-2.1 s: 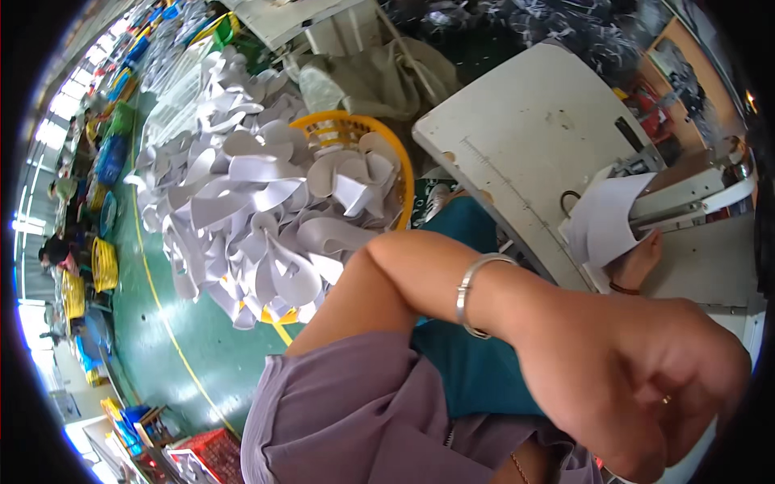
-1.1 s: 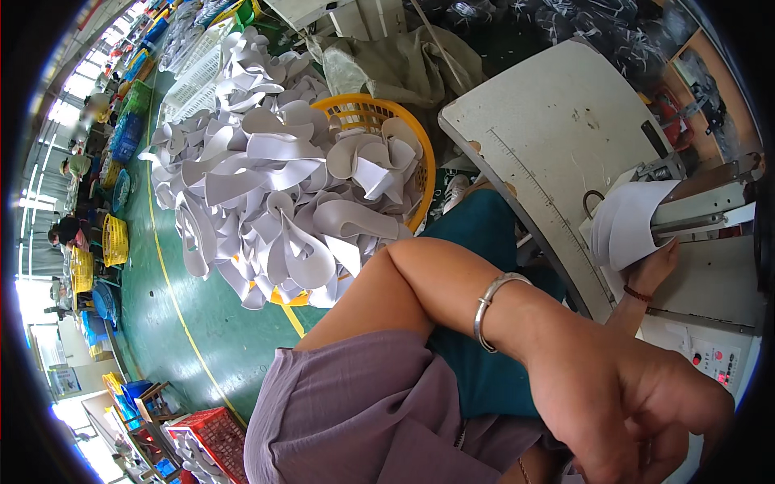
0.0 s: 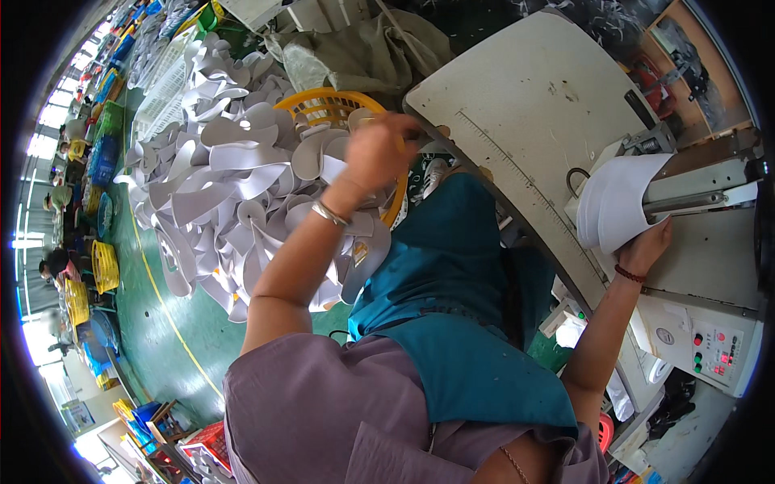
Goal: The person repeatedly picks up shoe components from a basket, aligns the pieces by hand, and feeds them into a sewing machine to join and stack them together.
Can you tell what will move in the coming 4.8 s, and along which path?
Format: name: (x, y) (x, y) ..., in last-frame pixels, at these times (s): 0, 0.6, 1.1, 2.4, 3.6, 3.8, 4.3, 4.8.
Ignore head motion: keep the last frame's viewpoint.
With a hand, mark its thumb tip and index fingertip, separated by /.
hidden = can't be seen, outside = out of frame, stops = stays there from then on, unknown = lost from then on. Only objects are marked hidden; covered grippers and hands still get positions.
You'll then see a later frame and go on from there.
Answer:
white shoe upper: (325, 155) (325, 155) (338, 153) (382, 197) (394, 263) (396, 264) (413, 225) (408, 229)
left hand: (408, 153)/(412, 131) (362, 194)/(358, 190) (352, 186)/(346, 179) (412, 273)/(399, 278) (405, 256)/(390, 248) (405, 262)/(400, 252) (392, 211)/(399, 188) (385, 181)/(387, 182)
right hand: (666, 208)/(656, 195) (665, 207)/(654, 193) (661, 206)/(652, 192) (448, 198)/(439, 178) (466, 312)/(471, 305) (472, 300)/(471, 288) (467, 253)/(462, 240) (452, 271)/(447, 258)

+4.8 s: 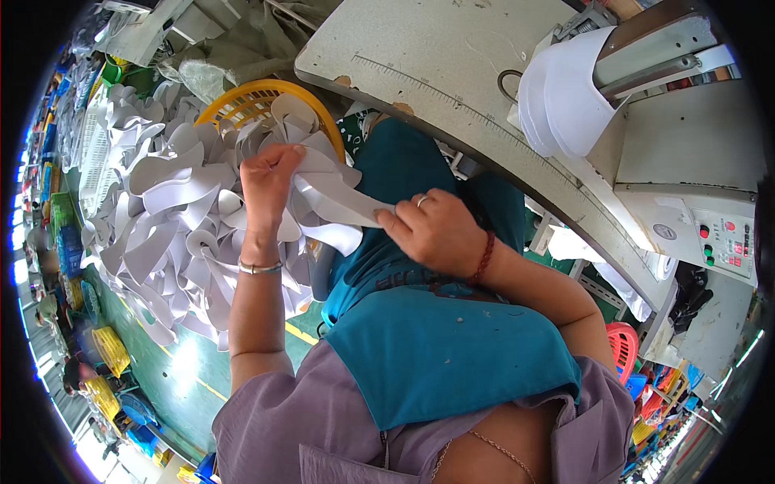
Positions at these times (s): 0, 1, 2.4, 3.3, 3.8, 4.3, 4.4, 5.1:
white shoe upper: (333, 196) (500, 215) (681, 23) (659, 19) (643, 28) (616, 48) (620, 47) (607, 66)
left hand: (303, 155)/(307, 154) (523, 140)/(552, 214) unknown
right hand: (402, 224)/(391, 211) (552, 175)/(558, 159) unknown

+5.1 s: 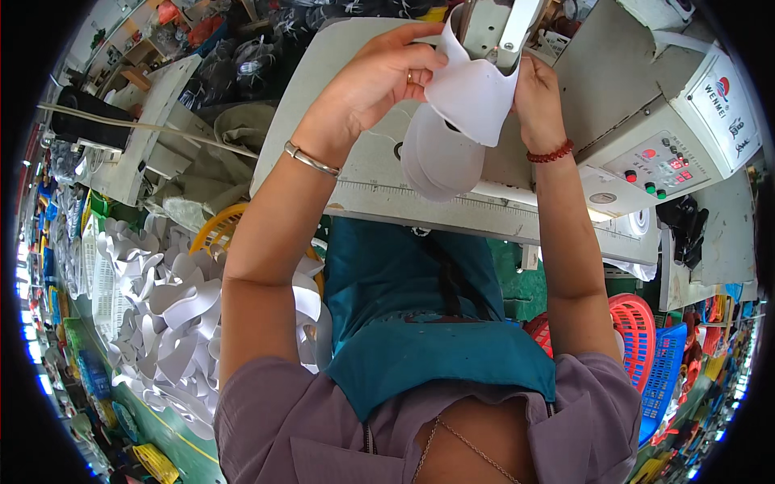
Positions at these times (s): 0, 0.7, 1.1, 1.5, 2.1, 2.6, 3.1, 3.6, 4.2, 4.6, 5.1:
white shoe upper: (470, 94) (465, 137) (454, 141) (461, 150) stops
white shoe upper: hidden hidden hidden (263, 262) (292, 292) (338, 341) (345, 321) (374, 177) (337, 156) (274, 137) (429, 201)
white shoe upper: hidden hidden hidden hidden hidden hidden (320, 355) (378, 274) (351, 218) (392, 251) (510, 248)
left hand: (440, 57)/(449, 31) (435, 98)/(440, 69) (400, 132)/(408, 100) (299, 301)/(299, 287) (304, 306)/(305, 291) (338, 383)/(348, 378) (316, 330)/(331, 296) (284, 157)/(319, 128) (271, 122)/(295, 110) (235, 100)/(244, 93) (424, 187)/(444, 155)
right hand: (515, 51)/(496, 56) (503, 83)/(486, 77) (502, 107)/(491, 101) (419, 250)/(410, 242) (331, 326)/(302, 278) (329, 294)/(326, 290) (395, 255)/(371, 234) (428, 264)/(435, 158) (377, 268)/(366, 253) (423, 278)/(401, 278) (477, 181)/(444, 136)

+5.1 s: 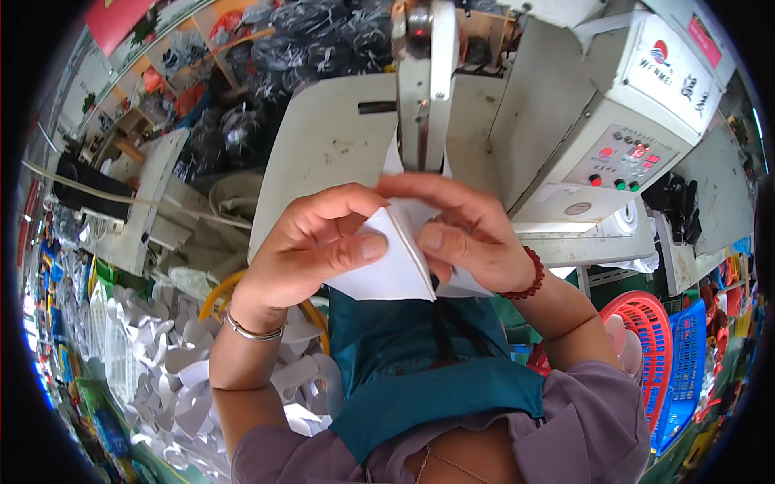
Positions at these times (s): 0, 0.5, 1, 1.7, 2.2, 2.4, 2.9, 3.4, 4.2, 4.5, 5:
white shoe upper: (385, 254) (435, 84) (423, 62) (423, 71) (419, 76) (416, 91) (417, 131) (414, 179) (419, 195) (414, 199) (414, 199)
white shoe upper: (466, 282) (539, 163) (498, 130) (495, 143) (491, 148) (494, 159) (491, 200) (483, 216) (481, 244) (486, 256) (473, 241)
left hand: (377, 243)/(392, 211) (383, 41)/(395, 44) outside/(384, 16) outside/(383, 13) (376, 3)/(402, 10) (368, 15)/(390, 18) (376, 75)/(396, 66) (385, 129)/(396, 115) (390, 160)/(391, 135) (430, 273)/(453, 251) (476, 314)/(472, 312)
right hand: (424, 229)/(393, 194) (500, 55)/(487, 70) (484, 15)/(467, 29) (482, 15)/(475, 42) (482, 18)/(472, 47) (481, 27)/(466, 52) (468, 74)/(451, 100) (457, 114)/(452, 142) (456, 145)/(458, 158) (497, 133)/(492, 150) (448, 152)/(460, 175)

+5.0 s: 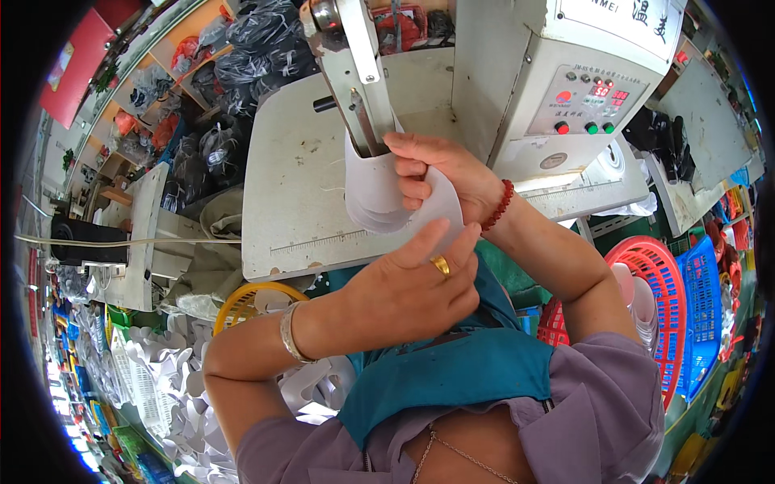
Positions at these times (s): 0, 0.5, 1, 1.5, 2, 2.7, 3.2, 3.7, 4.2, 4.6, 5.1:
white shoe upper: (436, 215) (345, 186) (332, 70) (336, 48) (338, 54) (342, 59) (349, 89) (359, 143) (373, 167) (364, 178) (364, 178)
bunch of white shoe uppers: hidden hidden hidden hidden hidden hidden hidden hidden (206, 386) (216, 385) (196, 359)
left hand: (454, 288)/(449, 287) (350, 139)/(341, 150) (268, 66)/(290, 56) (280, 11)/(292, 19) (282, 3)/(291, 14) (284, 5)/(295, 14) (295, 33)/(322, 29) (337, 109)/(344, 84) (340, 206)/(334, 179) (208, 377)/(188, 372) (243, 342)/(241, 334)
right hand: (394, 133)/(412, 153) (434, 189)/(408, 168) (397, 34)/(385, 37) outside outside/(384, 0) outside (399, 31)/(380, 38) (418, 74)/(400, 82) (427, 112)/(423, 116) (440, 163)/(433, 146) (446, 191)/(437, 179)

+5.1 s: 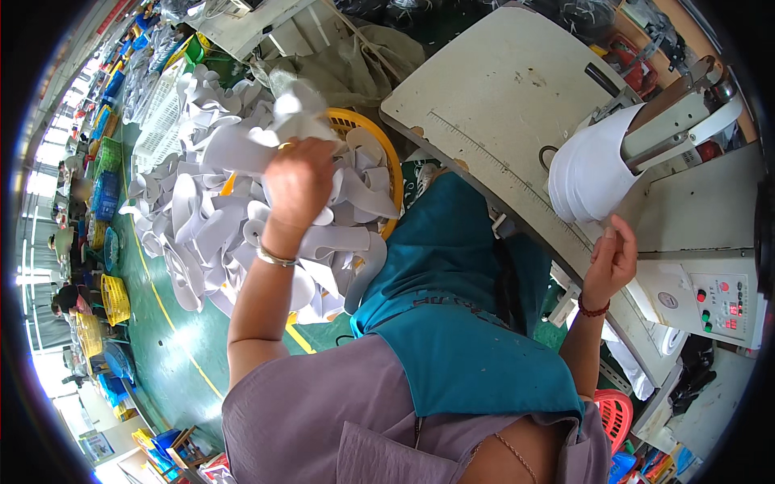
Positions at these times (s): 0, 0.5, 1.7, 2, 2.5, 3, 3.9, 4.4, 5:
white shoe upper: hidden (396, 191) (493, 198) (492, 214) (477, 237) (471, 269) (645, 232) (708, 158) (695, 100)
bunch of white shoe uppers: (276, 131) (356, 171) (387, 191) (389, 177) (387, 182) (383, 180) (529, 227) stops
left hand: (324, 158)/(332, 149) (392, 250)/(402, 238) (428, 266)/(439, 249) (407, 226)/(406, 190) (407, 222)/(424, 191) (400, 217)/(412, 190) (610, 238)/(633, 227) (705, 96)/(708, 114) (681, 21)/(685, 33)
right hand: (610, 232)/(614, 218) (457, 223)/(458, 183) (538, 194)/(536, 177) (524, 217)/(523, 204) (520, 252)/(528, 236) (498, 302)/(511, 287) (683, 273)/(657, 187) (745, 196)/(734, 177) (739, 118)/(729, 108)

